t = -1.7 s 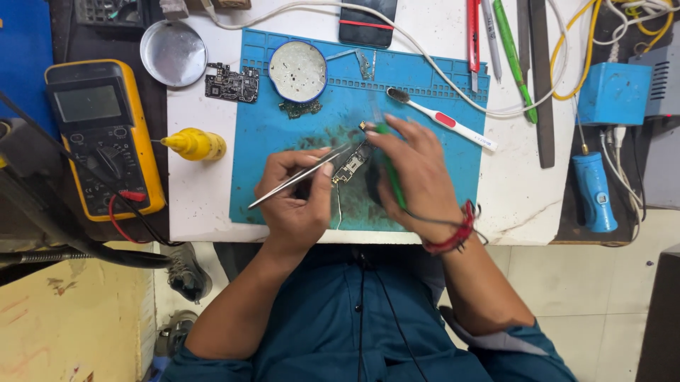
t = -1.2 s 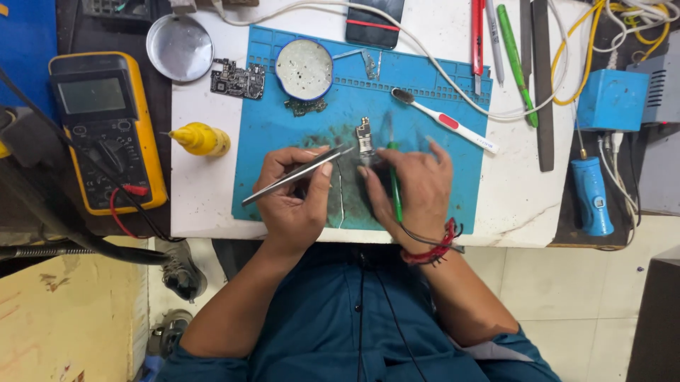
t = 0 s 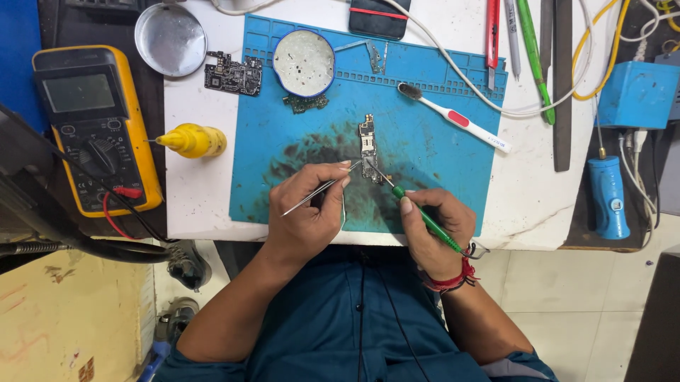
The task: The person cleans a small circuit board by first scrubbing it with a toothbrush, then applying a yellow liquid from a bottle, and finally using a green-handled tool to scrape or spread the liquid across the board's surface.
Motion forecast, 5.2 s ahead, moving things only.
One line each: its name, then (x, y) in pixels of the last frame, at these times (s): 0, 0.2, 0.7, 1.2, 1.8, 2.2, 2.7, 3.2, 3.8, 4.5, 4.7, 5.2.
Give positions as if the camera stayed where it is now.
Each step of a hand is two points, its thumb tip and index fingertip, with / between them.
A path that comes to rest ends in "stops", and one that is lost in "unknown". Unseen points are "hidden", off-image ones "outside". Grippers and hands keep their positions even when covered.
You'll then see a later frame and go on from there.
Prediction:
metal tweezers: (322, 189) (321, 189) (314, 187) (262, 136) (265, 103) (262, 104) (312, 170) (321, 179) (318, 188) stops
green-handled scraper tool: (418, 210) (417, 210) (400, 194) (389, 200) (394, 196) (395, 196) (428, 198) (420, 205) (416, 208) stops
left hand: (342, 178)/(340, 173) (343, 178)/(339, 173) (338, 177)/(332, 170) (292, 123)/(282, 103) (294, 96)/(285, 83) (291, 93)/(283, 84) (341, 163)/(341, 154) (346, 167)/(348, 159) (345, 175)/(345, 167) stops
right hand: (408, 201)/(409, 196) (408, 203)/(407, 197) (385, 200)/(389, 177) (359, 197)/(372, 173) (363, 196)/(378, 174) (367, 197)/(381, 175) (417, 193)/(422, 176) (408, 195)/(411, 189) (404, 198)/(408, 192) (402, 197)/(407, 191) stops

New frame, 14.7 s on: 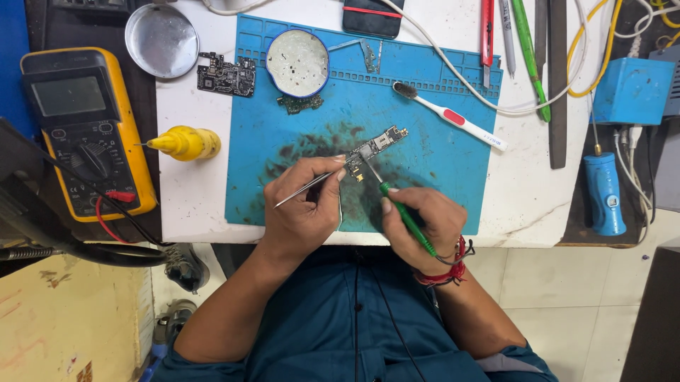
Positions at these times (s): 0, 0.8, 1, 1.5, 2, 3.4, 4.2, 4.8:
narrow phone circuit board: (374, 146) (374, 147) (374, 147) (374, 146) (374, 147) (373, 148) (363, 156) (365, 164)
green-handled scraper tool: (402, 209) (404, 205) (404, 205) (403, 208) (405, 206) (406, 204) (399, 160) (414, 205)
right hand: (390, 199)/(397, 191) (391, 199)/(398, 190) (391, 199)/(397, 190) (392, 201)/(397, 193) (393, 199)/(398, 190) (395, 197)/(401, 189) (387, 167)/(380, 140) (402, 200)/(409, 184)

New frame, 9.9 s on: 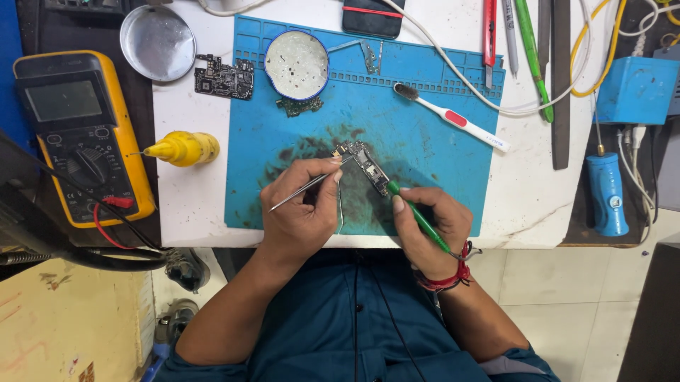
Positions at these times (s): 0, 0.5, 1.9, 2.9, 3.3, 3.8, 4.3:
narrow phone circuit board: (369, 166) (369, 165) (367, 166) (357, 175) (351, 166) (348, 163) (353, 159)
metal tweezers: (310, 185) (310, 185) (310, 185) (288, 185) (283, 182) (294, 182) (309, 186)
green-handled scraper tool: (410, 208) (412, 210) (408, 207) (383, 202) (384, 171) (400, 168) (408, 208)
left hand: (337, 171)/(333, 164) (336, 170)/(333, 164) (335, 171)/(333, 163) (317, 171)/(308, 164) (311, 172)/(300, 164) (324, 170)/(317, 162) (337, 172)/(336, 164)
right hand: (400, 201)/(402, 195) (402, 202)/(406, 195) (397, 201)/(400, 193) (365, 217)/(368, 188) (356, 203)/(367, 158) (369, 191)/(393, 144) (400, 206)/(403, 199)

